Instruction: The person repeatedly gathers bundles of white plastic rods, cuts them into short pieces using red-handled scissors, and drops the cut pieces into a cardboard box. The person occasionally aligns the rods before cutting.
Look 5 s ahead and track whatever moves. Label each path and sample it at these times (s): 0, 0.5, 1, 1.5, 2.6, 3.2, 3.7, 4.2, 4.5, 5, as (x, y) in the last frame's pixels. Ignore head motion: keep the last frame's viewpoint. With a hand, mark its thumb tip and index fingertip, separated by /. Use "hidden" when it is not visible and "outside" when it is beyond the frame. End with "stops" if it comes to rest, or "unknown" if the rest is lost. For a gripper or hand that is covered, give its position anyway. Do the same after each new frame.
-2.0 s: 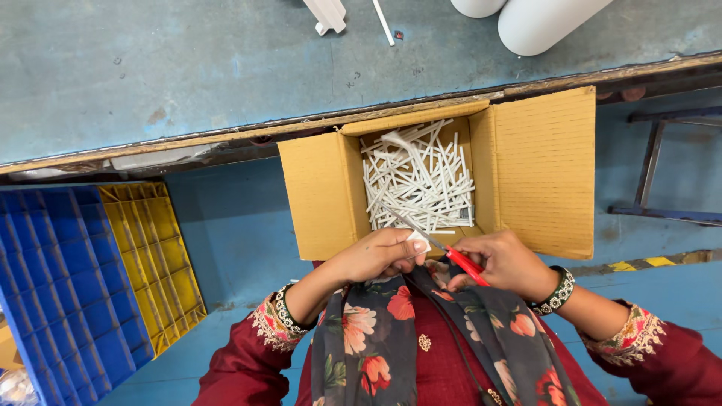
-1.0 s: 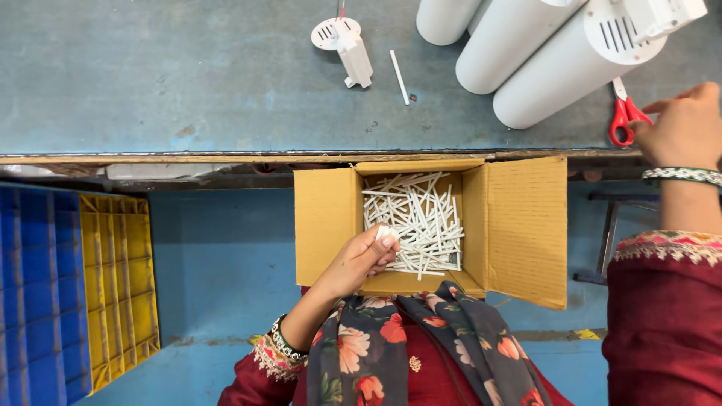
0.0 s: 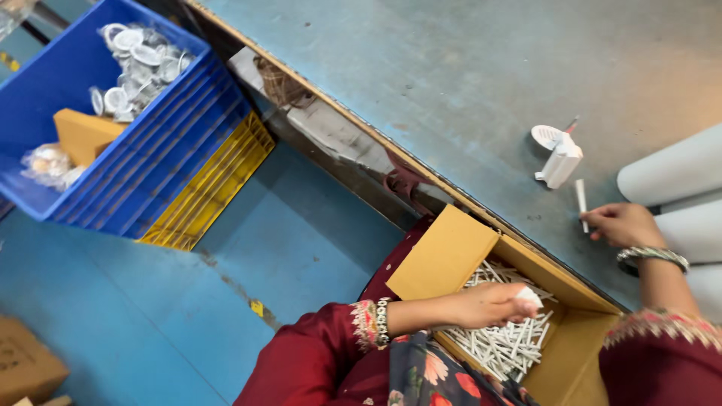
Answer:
bundle of long white rods: (526, 299) (535, 282) (548, 297) (540, 298) (474, 323) (470, 322) (476, 325) (495, 326) (501, 325) (501, 312)
short white rod: (582, 205) (529, 315) (533, 310) hidden hidden hidden hidden hidden hidden (583, 353)
left hand: (527, 306)/(528, 313) (540, 289)/(541, 297) (558, 300)/(553, 308) (558, 306)/(549, 311) (550, 333)/(549, 330) (492, 304)/(493, 323) (495, 319)/(489, 337) (500, 329)/(493, 346) (494, 328)/(486, 343) (491, 321)/(485, 333)
right hand: (586, 216)/(589, 222) (527, 331)/(528, 325) (515, 327)/(512, 318) (517, 326)/(519, 317) (508, 320)/(515, 304) (517, 304)/(498, 309) (523, 300)/(505, 309) (523, 303)/(504, 313) (525, 302)/(503, 312) (555, 330)/(534, 317)

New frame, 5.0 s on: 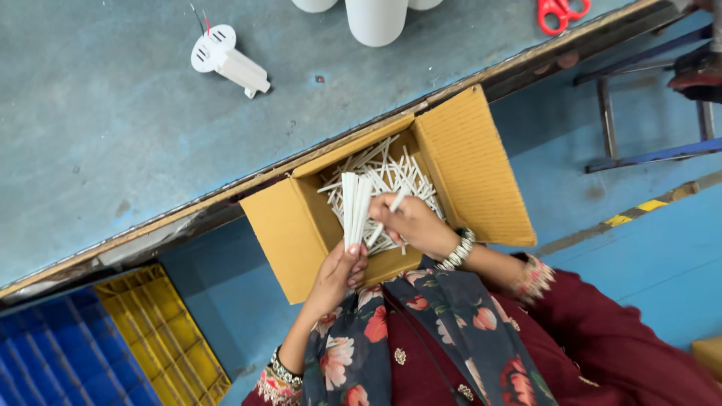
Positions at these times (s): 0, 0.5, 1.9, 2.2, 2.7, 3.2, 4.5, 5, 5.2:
red-handled scissors: (560, 10) hidden hidden (416, 246) (400, 264) (401, 266) (416, 269) stops
bundle of long white rods: (354, 231) (361, 227) (345, 231) (356, 240) (359, 242) (377, 248) (385, 252) (387, 257) (386, 263)
short white rod: (387, 217) outside (444, 17) stops
left hand: (354, 247)/(365, 256) (364, 245)/(374, 252) (349, 246)/(361, 249) (360, 256)/(369, 252) (362, 262)/(371, 259) (378, 265)/(388, 270) (381, 260)/(394, 273) (387, 266)/(397, 284) (386, 267)/(396, 285)
right hand: (371, 215)/(361, 216) outside (557, 116)/(549, 70) (446, 292)/(412, 233) (439, 304)/(403, 249) (433, 305)/(406, 251) (430, 301)/(425, 265) (431, 309)/(423, 265) (435, 311)/(423, 266)

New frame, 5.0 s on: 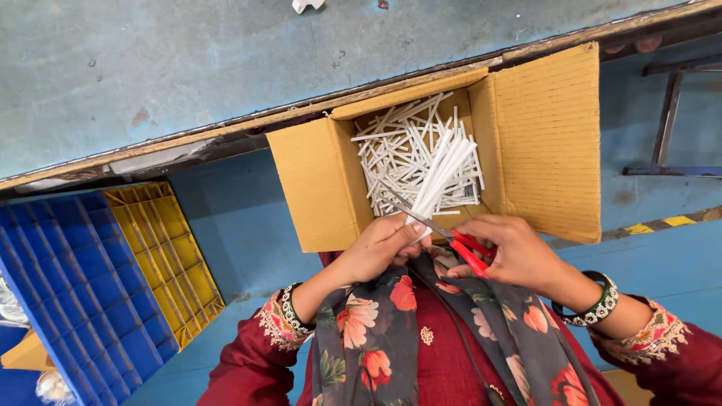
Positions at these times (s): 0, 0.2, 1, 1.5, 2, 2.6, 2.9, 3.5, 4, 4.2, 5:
red-handled scissors: (451, 238) (453, 240) (442, 242) (443, 244) (442, 241) outside outside outside stops
bundle of long white rods: (420, 217) (417, 223) (414, 233) (409, 236) (409, 235) (354, 221) (341, 226) (353, 236) (369, 206) (350, 189) (332, 171)
short white rod: outside outside outside outside outside outside outside outside outside outside (624, 195)
left hand: (418, 226)/(424, 246) (416, 227)/(422, 247) (418, 236)/(417, 256) (413, 232)/(411, 254) (414, 233)/(410, 253) (376, 174)/(391, 183) (366, 179)/(378, 194) (405, 203)/(416, 192) (432, 135)/(442, 147) (376, 103)/(391, 119) (319, 67)/(347, 71)
right hand: (454, 279)/(454, 232) (458, 281)/(453, 233) (448, 290)/(449, 242) (449, 287)/(442, 242) (442, 280)/(443, 245) outside outside (409, 246)/(398, 193) (439, 225)/(429, 177) outside (583, 187)/(571, 180)

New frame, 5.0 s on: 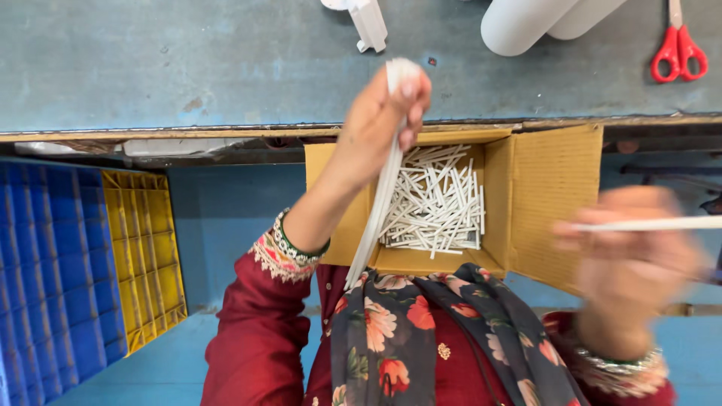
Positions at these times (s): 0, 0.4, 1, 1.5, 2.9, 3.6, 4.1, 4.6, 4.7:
red-handled scissors: (677, 34) (677, 34) (677, 34) (677, 34) (677, 34) (677, 34) (677, 34) (692, 33) (675, 37)
bundle of long white rods: (387, 175) (400, 188) (412, 196) (417, 196) (431, 209) (426, 207) (399, 187) (386, 195) (394, 197)
short white rod: (649, 224) (432, 150) (437, 167) hidden hidden (484, 173) (714, 118) (627, 51) (627, 51)
left hand: (408, 85)/(423, 97) (433, 97)/(448, 109) (469, 122)/(483, 130) (480, 126)/(486, 140) (444, 200)/(449, 214) (433, 204)/(436, 218) (402, 187)/(410, 200) (391, 193)/(401, 205) (398, 197)/(406, 209)
right hand: (601, 227)/(589, 221) (425, 186)/(419, 179) (437, 181)/(442, 177) (446, 191)/(455, 159) (465, 155)/(467, 182) (491, 164)/(451, 159) (674, 134)/(682, 109) (669, 75)/(698, 71) (650, 82)/(677, 76)

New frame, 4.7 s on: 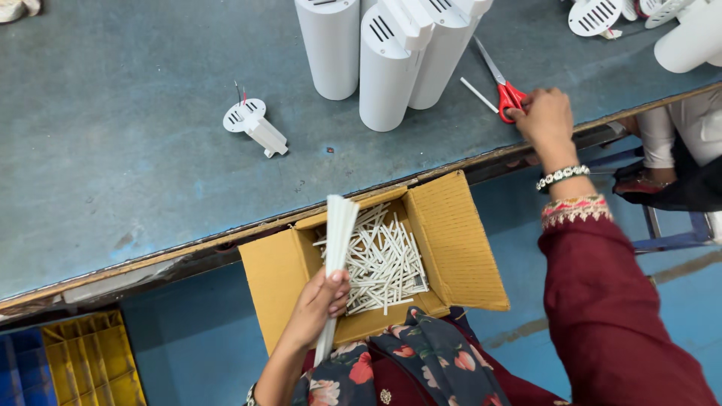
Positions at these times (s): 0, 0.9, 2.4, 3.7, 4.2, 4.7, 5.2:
red-handled scissors: (503, 85) (433, 276) (385, 310) (382, 311) (379, 315) (409, 312) (528, 88)
bundle of long white rods: (334, 274) (329, 279) (359, 300) (361, 305) (348, 331) (324, 334) (322, 314)
left hand: (336, 273)/(348, 281) (334, 280)/(343, 287) (365, 301)/(375, 317) (373, 307)/(378, 323) (375, 319)/(373, 339) (355, 296)/(359, 310) (331, 267)/(342, 273)
right hand: (509, 114)/(526, 104) (494, 322)/(459, 274) (405, 354)/(403, 316) (402, 353)/(399, 311) (406, 362)/(398, 316) (425, 351)/(413, 314) (541, 100)/(553, 88)

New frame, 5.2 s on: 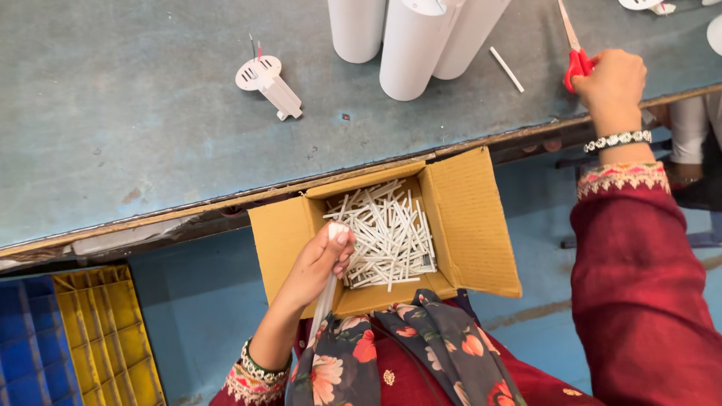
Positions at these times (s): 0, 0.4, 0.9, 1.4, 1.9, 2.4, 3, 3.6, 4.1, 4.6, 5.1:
red-handled scissors: (576, 53) (561, 37) (544, 43) (481, 93) stops
bundle of long white rods: (329, 282) (328, 280) (318, 281) (316, 282) (322, 284) (337, 259) (347, 258) (338, 284) (339, 281) (345, 272) (352, 272)
short white rod: (507, 69) (507, 69) (507, 69) (501, 70) (442, 281) (348, 265) hidden hidden hidden hidden hidden
left hand: (342, 236)/(352, 243) (340, 233)/(351, 242) (328, 230)/(339, 238) (324, 230)/(334, 236) (333, 234)/(347, 239) (342, 238)/(358, 240) (354, 244)/(366, 235) (369, 237)/(374, 229) (374, 227)/(380, 232) (330, 258)/(350, 250) (351, 269)/(365, 271)
right hand: (575, 77)/(590, 65) (575, 59)/(584, 58) (596, 50)/(595, 59) (508, 79)/(516, 75) (444, 280)/(433, 286) (363, 268)/(360, 264) (358, 271)/(356, 245) (353, 257)/(343, 231) (353, 247)/(343, 234) (350, 232)/(354, 249) (351, 231)/(358, 252)

